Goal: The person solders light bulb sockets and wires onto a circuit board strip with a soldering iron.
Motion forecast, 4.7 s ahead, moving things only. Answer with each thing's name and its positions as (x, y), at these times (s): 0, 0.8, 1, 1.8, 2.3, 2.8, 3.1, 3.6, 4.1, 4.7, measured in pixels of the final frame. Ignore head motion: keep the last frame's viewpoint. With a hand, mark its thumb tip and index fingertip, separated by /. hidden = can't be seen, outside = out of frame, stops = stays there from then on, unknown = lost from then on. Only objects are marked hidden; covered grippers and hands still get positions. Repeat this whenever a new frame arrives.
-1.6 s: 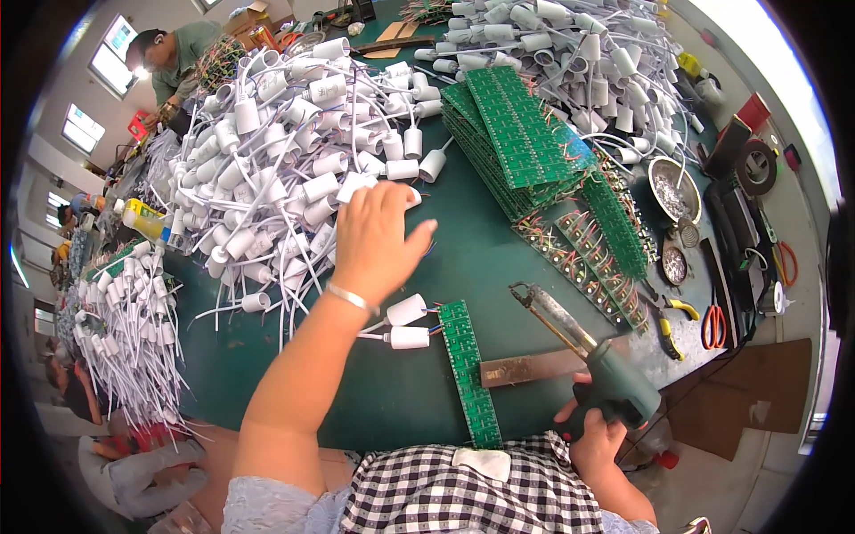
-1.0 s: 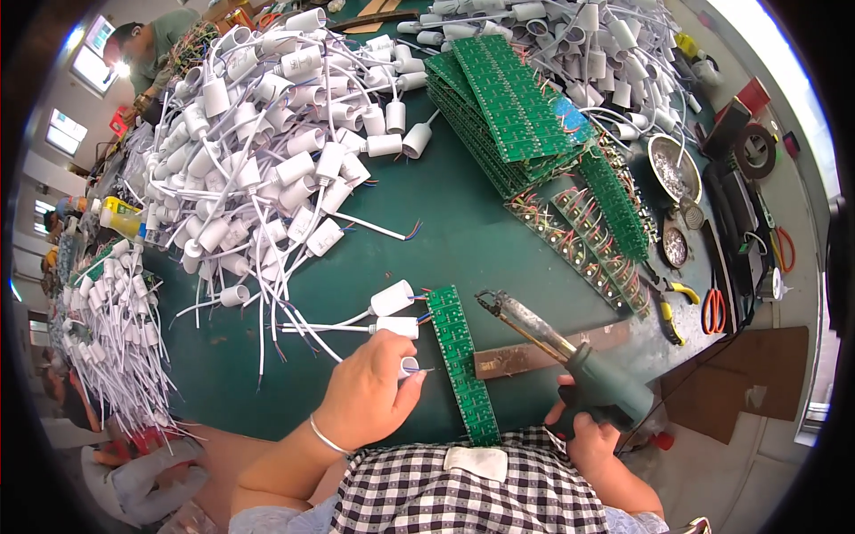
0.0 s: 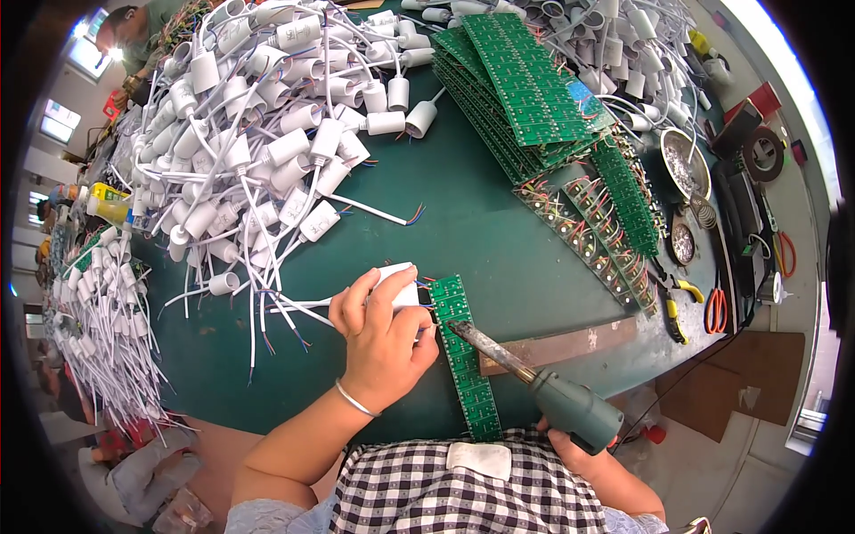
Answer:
green soldering gun: (564, 400) (573, 399) (571, 397) (561, 399) (596, 383) (611, 370) (615, 374) (619, 376) (619, 384) (603, 400)
white bulb socket with cord: (421, 119) (421, 119) (421, 119) (421, 119) (421, 119) (421, 119) (423, 118) (239, 159) (344, 388) (416, 364)
left hand: (420, 330)/(418, 331) (421, 331)/(421, 329) (421, 330)/(421, 329) (423, 333)/(426, 335) (421, 334)/(427, 333) (425, 163)/(408, 135) (418, 138)/(432, 117) (223, 199)/(255, 126) (349, 399)/(330, 365) (423, 362)/(428, 348)
right hand: (537, 433)/(540, 406) (540, 432)/(543, 408) (542, 432)/(545, 407) (535, 434)/(539, 406) (569, 423)/(572, 380) (583, 404)/(586, 370) (585, 410)/(590, 377) (587, 411)/(600, 374) (591, 424)/(589, 378) (576, 440)/(575, 392)

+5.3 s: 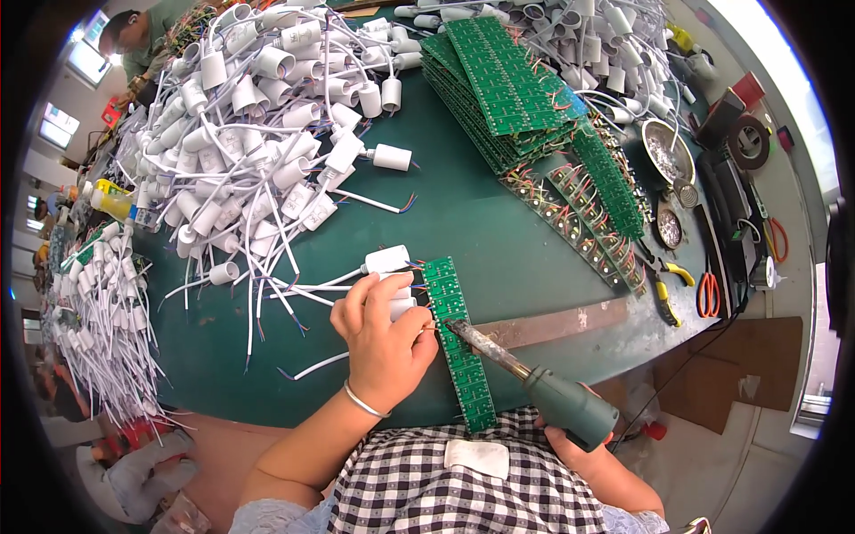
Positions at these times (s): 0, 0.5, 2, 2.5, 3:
green soldering gun: (558, 399) (552, 394) (556, 396) (570, 395) (596, 379)
right hand: (535, 428)/(541, 397) (529, 427)/(532, 398) (535, 428)/(539, 399) (535, 426)/(540, 402) (568, 418)/(570, 379)

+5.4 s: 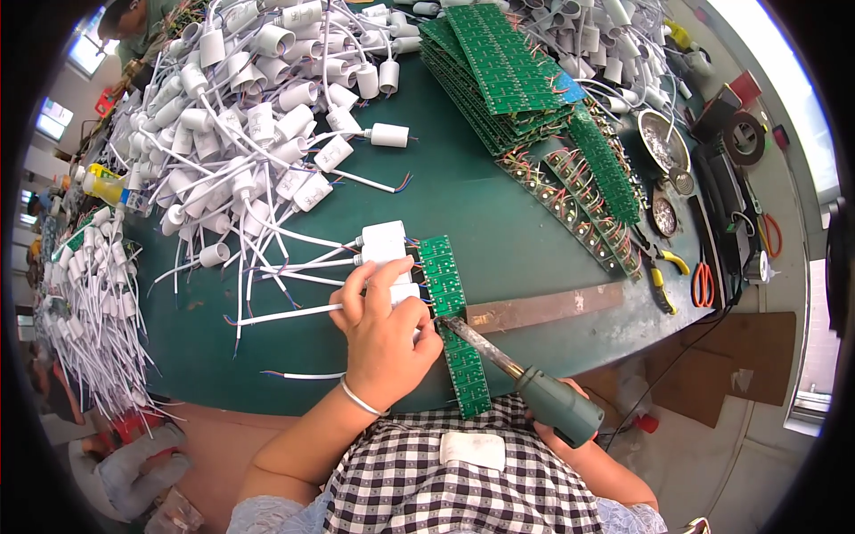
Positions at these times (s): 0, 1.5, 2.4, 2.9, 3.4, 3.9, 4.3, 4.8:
green soldering gun: (550, 399) (551, 401) (581, 390) (615, 370) (625, 372) (631, 361) (631, 354) (640, 353)
white bulb socket with cord: (403, 294) (405, 298) (407, 296) (406, 298) (400, 302) (394, 309) stops
white bulb socket with cord: (415, 334) hidden hidden hidden (408, 340) (414, 332) (425, 292) (425, 292)
left hand: (420, 326)/(416, 331) (416, 330)/(418, 332) (419, 332)/(422, 327) (419, 332)/(422, 327) (415, 349)/(415, 326) (394, 343)/(406, 322) (256, 225)/(247, 207) (193, 174)/(198, 156)
right hand: (527, 418)/(539, 383) (527, 423)/(541, 384) (547, 417)/(552, 383) (578, 404)/(581, 354) (593, 404)/(619, 344) (596, 394)/(616, 342) (599, 385)/(606, 350) (597, 386)/(600, 352)

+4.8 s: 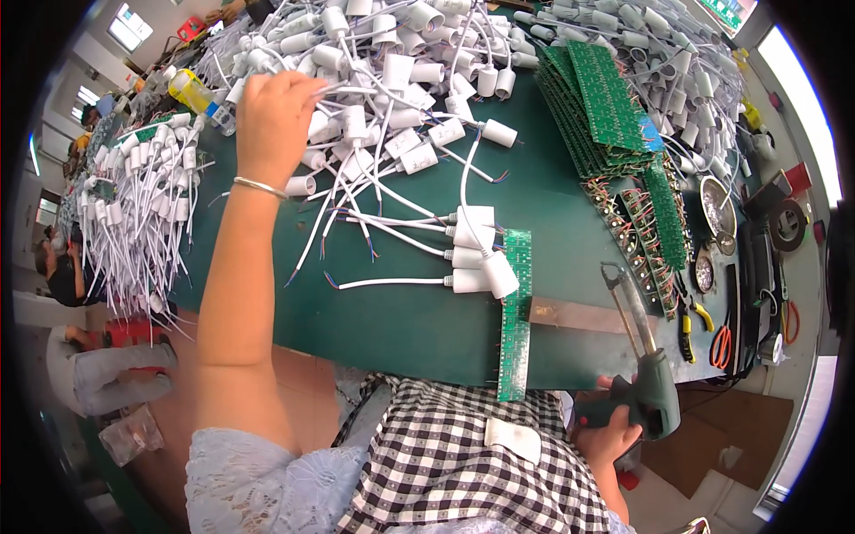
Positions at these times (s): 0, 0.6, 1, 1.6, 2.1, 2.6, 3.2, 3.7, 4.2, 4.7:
green soldering gun: (657, 387) (655, 370) (649, 375) (622, 408) (589, 427) (575, 426) (564, 424) (583, 428) (577, 429) (571, 429)
white bulb socket with cord: hidden (307, 195) (319, 220) (459, 314) (474, 314) (471, 319) (471, 320) (471, 320) (465, 321) (464, 311)
left hand: (312, 102)/(323, 88) (265, 218)/(264, 205) (330, 231)/(324, 204) (471, 331)/(476, 325) (483, 321)/(485, 316) (478, 325)/(481, 317) (476, 325)/(479, 317) (475, 326)/(481, 318) (474, 325)/(479, 318) (474, 326)/(485, 322)
right hand: (613, 408)/(622, 379) (625, 395)/(635, 364) (615, 400)/(617, 372) (593, 428)/(617, 386) (559, 439)/(576, 400) (543, 432)/(547, 420) (543, 425)/(549, 410) (555, 433)/(563, 406) (548, 436)/(558, 411) (543, 433)/(549, 415)

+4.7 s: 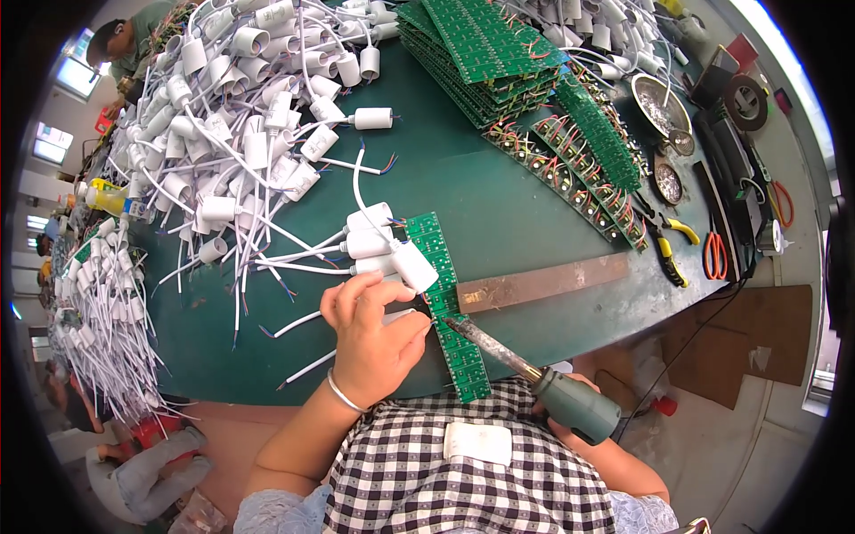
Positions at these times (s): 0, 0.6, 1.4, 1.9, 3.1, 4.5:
green soldering gun: (568, 400) (560, 396) (603, 365) (609, 371) (587, 407) (583, 399)
white bulb socket with cord: (212, 250) (212, 250) (212, 250) (218, 249) (409, 357) (416, 349)
left hand: (416, 331)/(423, 325) (416, 334)/(423, 328) (429, 329)/(425, 314) (226, 256)/(212, 237) (420, 352)/(418, 350) (422, 342)/(420, 343)
right hand: (538, 413)/(537, 392) (535, 412)/(539, 388) (582, 388)/(577, 349) (580, 401)/(573, 355) (558, 425)/(560, 394) (552, 420)/(552, 394)

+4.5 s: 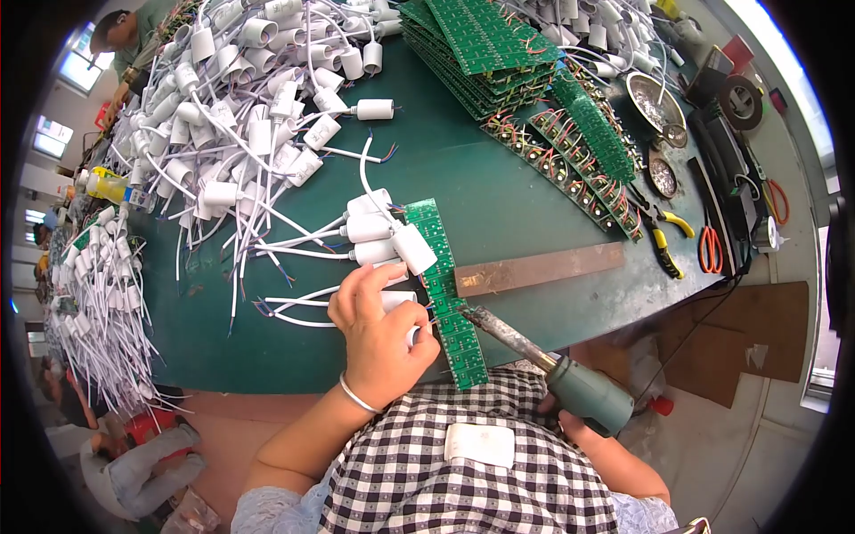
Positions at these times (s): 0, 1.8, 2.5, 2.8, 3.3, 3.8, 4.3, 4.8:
green soldering gun: (581, 390) (579, 398) (565, 393) (595, 387) (608, 370) (623, 334) (621, 339) (609, 368)
white bulb socket with cord: (413, 336) hidden hidden hidden hidden (411, 308) (405, 330) (405, 330)
white bulb socket with cord: (218, 194) (218, 194) (218, 194) (218, 194) (218, 194) (218, 194) (199, 191) (288, 369)
right hand: (550, 412)/(550, 385) (545, 415)/(544, 396) (543, 412)/(542, 393) (563, 406)/(562, 374) (581, 400)/(571, 354) (575, 367)/(573, 352) (606, 359)/(592, 343) (582, 402)/(571, 351)

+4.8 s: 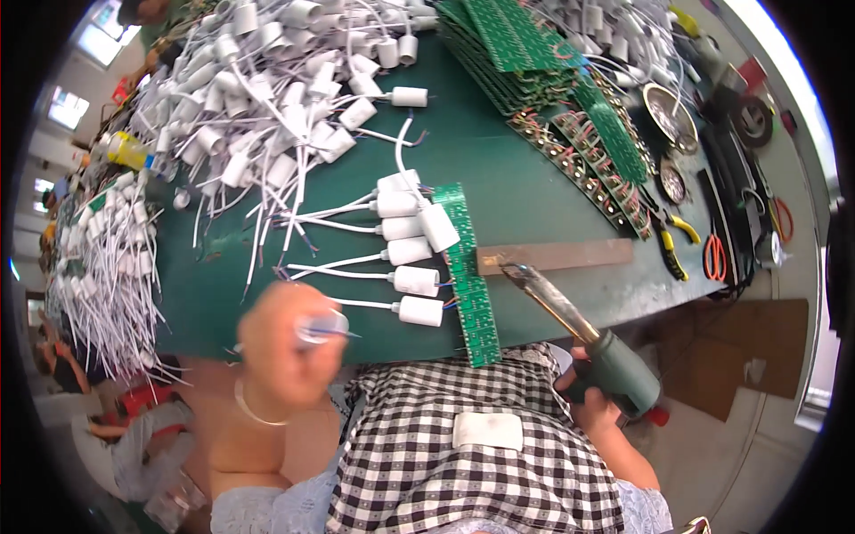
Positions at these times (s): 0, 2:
green soldering gun: (617, 366) (616, 390)
white bulb socket with cord: (322, 328) (446, 338)
left hand: (339, 333)/(326, 303) (440, 328)/(445, 328)
right hand: (590, 395)/(581, 348) (589, 417)/(582, 369)

